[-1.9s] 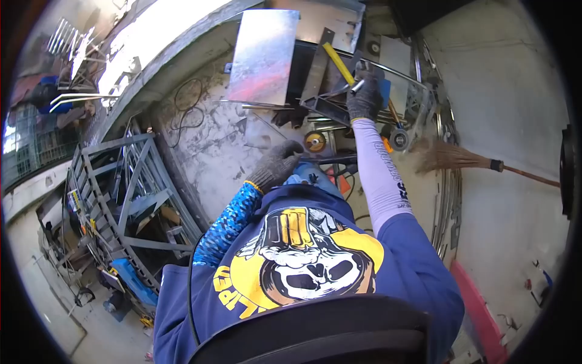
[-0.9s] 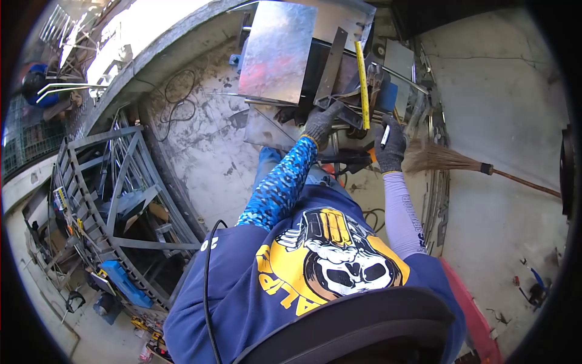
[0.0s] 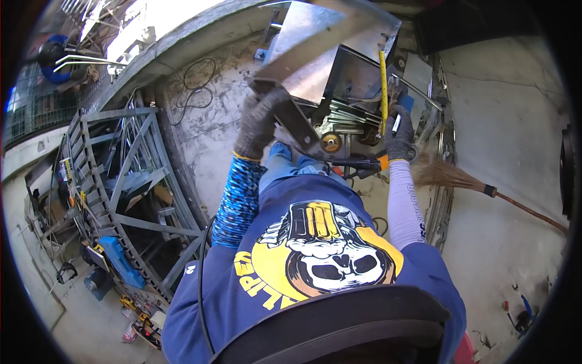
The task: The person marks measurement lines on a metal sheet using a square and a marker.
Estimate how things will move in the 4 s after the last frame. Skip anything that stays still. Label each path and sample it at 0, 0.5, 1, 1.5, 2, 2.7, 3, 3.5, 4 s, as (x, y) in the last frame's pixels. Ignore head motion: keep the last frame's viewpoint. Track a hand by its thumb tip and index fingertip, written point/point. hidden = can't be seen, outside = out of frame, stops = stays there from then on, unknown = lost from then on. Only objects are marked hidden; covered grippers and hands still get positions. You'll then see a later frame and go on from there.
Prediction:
steel try square with black handle: (289, 66) (286, 85) (304, 82) (300, 80) (292, 74) (289, 81) stops
white marker pen: (397, 125) (390, 107) (342, 81) (317, 67) (305, 61) stops
yellow tape measure: (384, 93) (383, 72) (376, 68) stops
left hand: (281, 93)/(283, 90) (289, 113)/(292, 112) (310, 109)/(312, 109) (302, 105)/(310, 105) (306, 119)/(308, 109) (301, 131)/(303, 113) (301, 130)/(303, 112) (301, 130)/(302, 111) (303, 137)/(305, 116)
right hand: (390, 119)/(395, 109) (381, 98)/(385, 87) (334, 77)/(331, 61) (310, 71)/(307, 51) (298, 65)/(294, 48) stops

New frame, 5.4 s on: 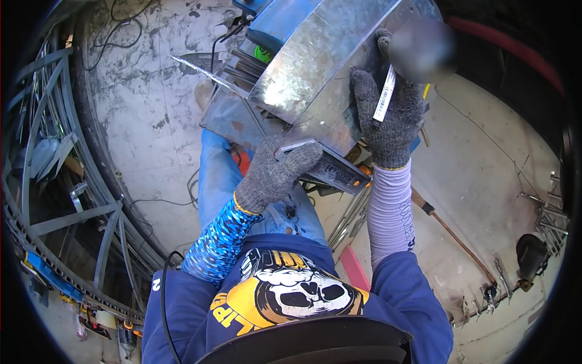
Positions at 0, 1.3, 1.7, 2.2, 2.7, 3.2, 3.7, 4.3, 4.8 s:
left hand: (303, 166)/(321, 153) (296, 168)/(314, 150) stops

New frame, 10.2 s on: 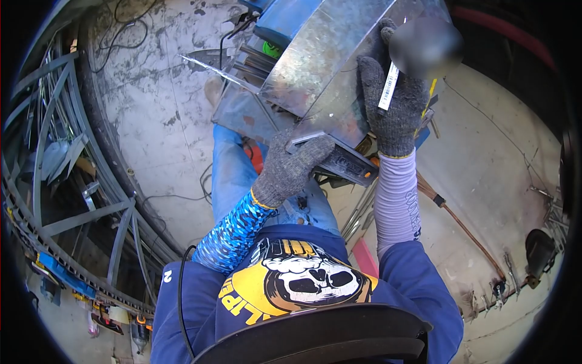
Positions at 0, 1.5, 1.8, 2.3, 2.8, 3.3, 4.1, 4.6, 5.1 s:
left hand: (307, 164)/(326, 146) (323, 166)/(332, 146) (322, 164)/(337, 149) (316, 162)/(334, 147) (319, 162)/(332, 148) (321, 164)/(334, 148) (321, 162)/(337, 146) (320, 164)/(332, 149) (313, 160)/(328, 144)

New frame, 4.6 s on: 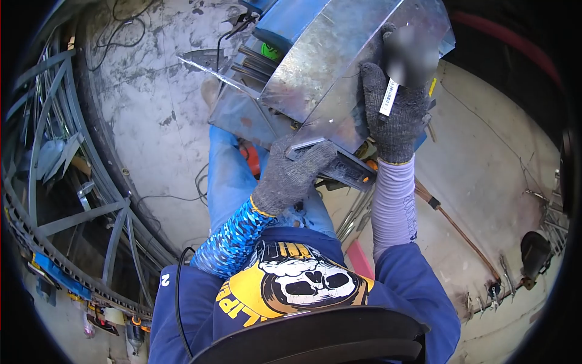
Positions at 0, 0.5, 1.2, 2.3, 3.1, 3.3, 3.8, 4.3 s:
steel try square with black handle: (338, 99) (341, 95) (341, 90) (339, 87) (338, 94) stops
white marker pen: (390, 94) (393, 80) (405, 73) (398, 68) (395, 79) (395, 79) (390, 78) (395, 70)
left hand: (318, 169)/(330, 154) (312, 164)/(327, 149) (310, 161)/(323, 147) (316, 155)/(320, 142) (317, 158)/(329, 144) (313, 159)/(326, 145) (298, 167)/(318, 145) (309, 166)/(325, 145)
right hand: (364, 66)/(387, 41) (367, 63)/(387, 43) (379, 73)/(401, 39) (373, 71)/(395, 31) (366, 72)/(394, 35) (367, 71)/(394, 32) (382, 77)/(398, 34) (376, 74)/(392, 33)

